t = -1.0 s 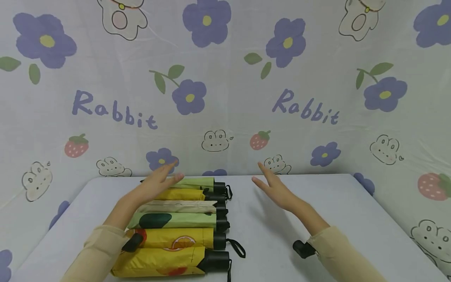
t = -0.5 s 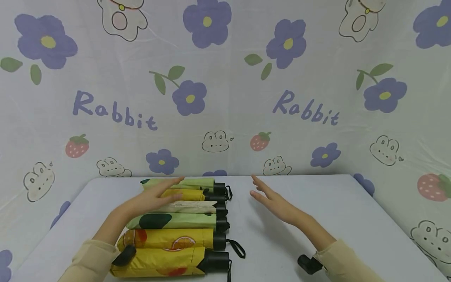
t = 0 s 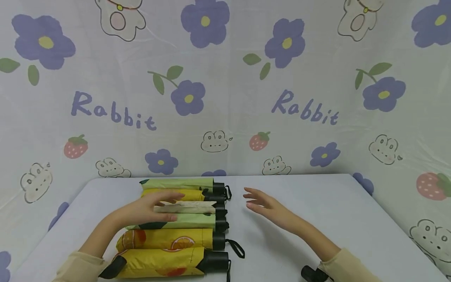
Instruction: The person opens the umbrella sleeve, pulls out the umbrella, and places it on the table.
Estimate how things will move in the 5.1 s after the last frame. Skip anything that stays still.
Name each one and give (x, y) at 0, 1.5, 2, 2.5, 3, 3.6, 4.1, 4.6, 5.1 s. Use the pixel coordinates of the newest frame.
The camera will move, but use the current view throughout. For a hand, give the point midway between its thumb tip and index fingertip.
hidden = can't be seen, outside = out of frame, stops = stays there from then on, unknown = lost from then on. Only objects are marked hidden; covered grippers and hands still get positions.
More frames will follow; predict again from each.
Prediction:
left hand: (190, 199) (180, 242) (179, 243) (180, 243) (181, 243) (180, 243) (179, 244) (179, 247) (179, 249)
right hand: (247, 191) (232, 240) (229, 243) (228, 246) (225, 247) (224, 248) (222, 246) stops

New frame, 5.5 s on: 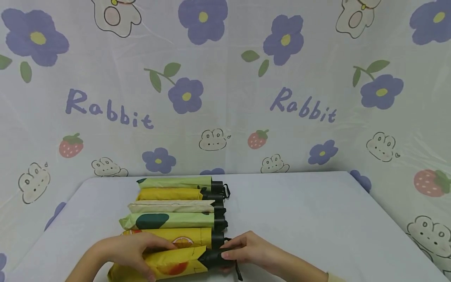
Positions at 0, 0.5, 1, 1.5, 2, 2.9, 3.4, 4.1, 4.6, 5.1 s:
black and yellow folded umbrella: (214, 259) (216, 259) (218, 259) (221, 257) (224, 256) (228, 255) (230, 254) (232, 254) stops
right hand: (225, 241) (227, 241) (231, 240) (234, 239) (240, 237) (251, 235) (254, 235) (256, 234) stops

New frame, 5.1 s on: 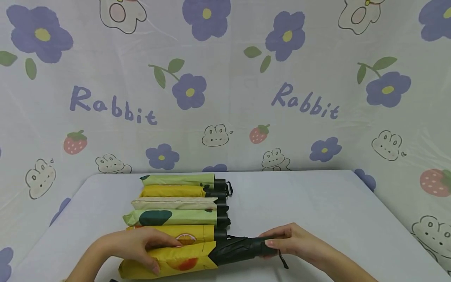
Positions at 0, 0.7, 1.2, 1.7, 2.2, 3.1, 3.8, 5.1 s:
black and yellow folded umbrella: (237, 250) (239, 249) (235, 250) (236, 250) (243, 251) (247, 250) (252, 250) (258, 249)
right hand: (263, 230) (264, 228) (260, 230) (261, 229) (275, 230) (282, 230) (287, 229) (293, 226)

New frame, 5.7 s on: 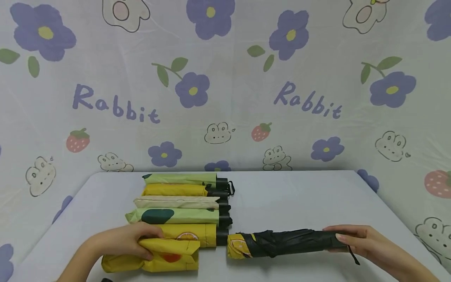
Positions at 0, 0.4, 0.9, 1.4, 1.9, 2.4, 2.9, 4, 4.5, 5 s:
yellow fruit-print umbrella sleeve: (153, 257) (160, 258) (165, 258) stops
black and yellow folded umbrella: (285, 243) (298, 237) (299, 239) stops
left hand: (171, 241) (177, 242) (181, 242) (182, 242) (181, 242) (181, 242) (181, 242) (182, 216) (182, 220) (181, 221)
right hand: (324, 224) (334, 222) (333, 223) (332, 223) (331, 224) (332, 228) (332, 226) (295, 199) (262, 206) (240, 214)

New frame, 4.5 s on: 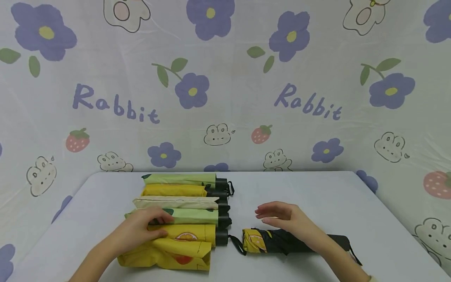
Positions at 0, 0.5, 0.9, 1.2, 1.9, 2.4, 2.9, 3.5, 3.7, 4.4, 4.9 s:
right hand: (261, 207) (239, 214) (228, 220) (227, 221) (224, 227) (224, 228) (223, 226) (220, 223) (219, 222) (219, 219) (221, 218)

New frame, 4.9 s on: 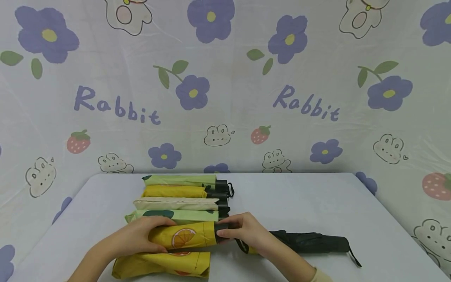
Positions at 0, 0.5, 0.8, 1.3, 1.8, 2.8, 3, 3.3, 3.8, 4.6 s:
black folded umbrella: (222, 230) (223, 229) (225, 229) (227, 228) (230, 228) (239, 228) (242, 228) (243, 228) (237, 230) (237, 228)
right hand: (221, 219) (224, 218) (227, 216) (232, 215) (238, 213) (257, 212) (260, 212) (261, 213) (255, 214) (260, 211)

